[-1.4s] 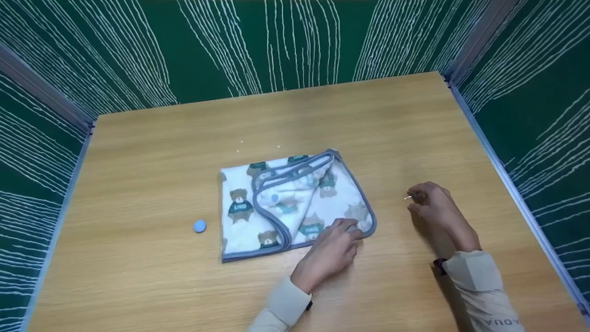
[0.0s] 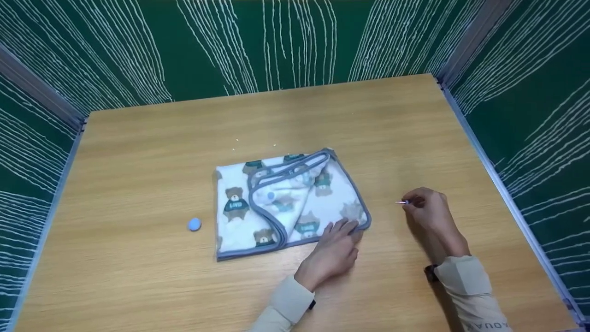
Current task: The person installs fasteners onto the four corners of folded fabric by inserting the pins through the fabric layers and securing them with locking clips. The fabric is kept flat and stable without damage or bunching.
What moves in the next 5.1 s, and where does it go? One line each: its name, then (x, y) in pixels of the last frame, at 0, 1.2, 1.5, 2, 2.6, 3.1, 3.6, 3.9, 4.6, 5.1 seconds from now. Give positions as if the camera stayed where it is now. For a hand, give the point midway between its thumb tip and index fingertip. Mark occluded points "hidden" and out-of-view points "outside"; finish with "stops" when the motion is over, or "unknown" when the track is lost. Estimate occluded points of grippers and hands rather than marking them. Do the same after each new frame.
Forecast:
folded bear-print fabric with grey trim: (286, 203) (283, 204) (283, 204) (282, 203) (279, 203) (277, 203) stops
small fastener pin: (404, 202) (398, 212) (395, 212) (388, 207) (373, 206) (356, 202) (337, 196) (331, 195) (331, 199) (328, 195)
left hand: (372, 238) (367, 215) (363, 210) (359, 206) (352, 201) (342, 199) (329, 199) (328, 200) (337, 207) (314, 213)
right hand: (416, 201) (410, 210) (407, 210) (401, 206) (385, 204) (367, 199) (350, 195) (343, 195) stops

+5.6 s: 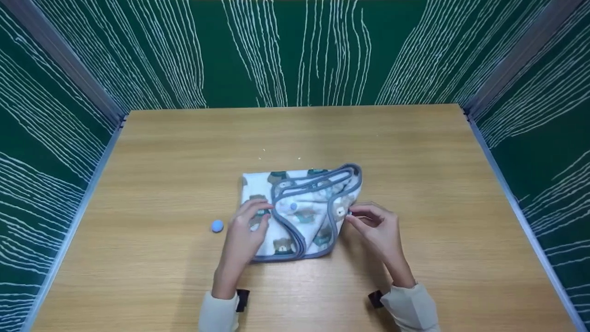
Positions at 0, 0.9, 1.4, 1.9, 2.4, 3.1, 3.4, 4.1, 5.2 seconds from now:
round blue locking clip: (217, 226) (218, 227) (217, 228) (250, 208) (280, 205) (328, 211) (341, 210) stops
left hand: (281, 208) (231, 225) (232, 228) (264, 206) (294, 203) (343, 209) (356, 209) stops

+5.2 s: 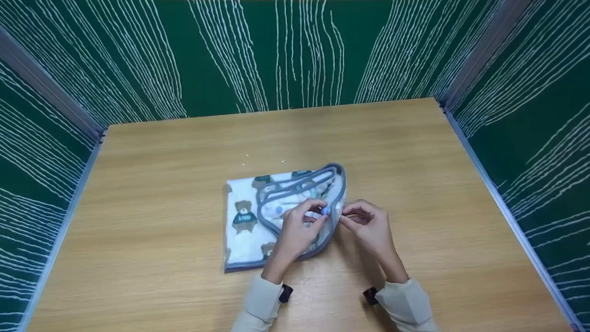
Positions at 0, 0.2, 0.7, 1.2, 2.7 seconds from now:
left hand: (339, 209) (340, 212) (337, 211) (287, 194) (365, 230)
right hand: (352, 213) (350, 213) (342, 213) (342, 213) (369, 210)

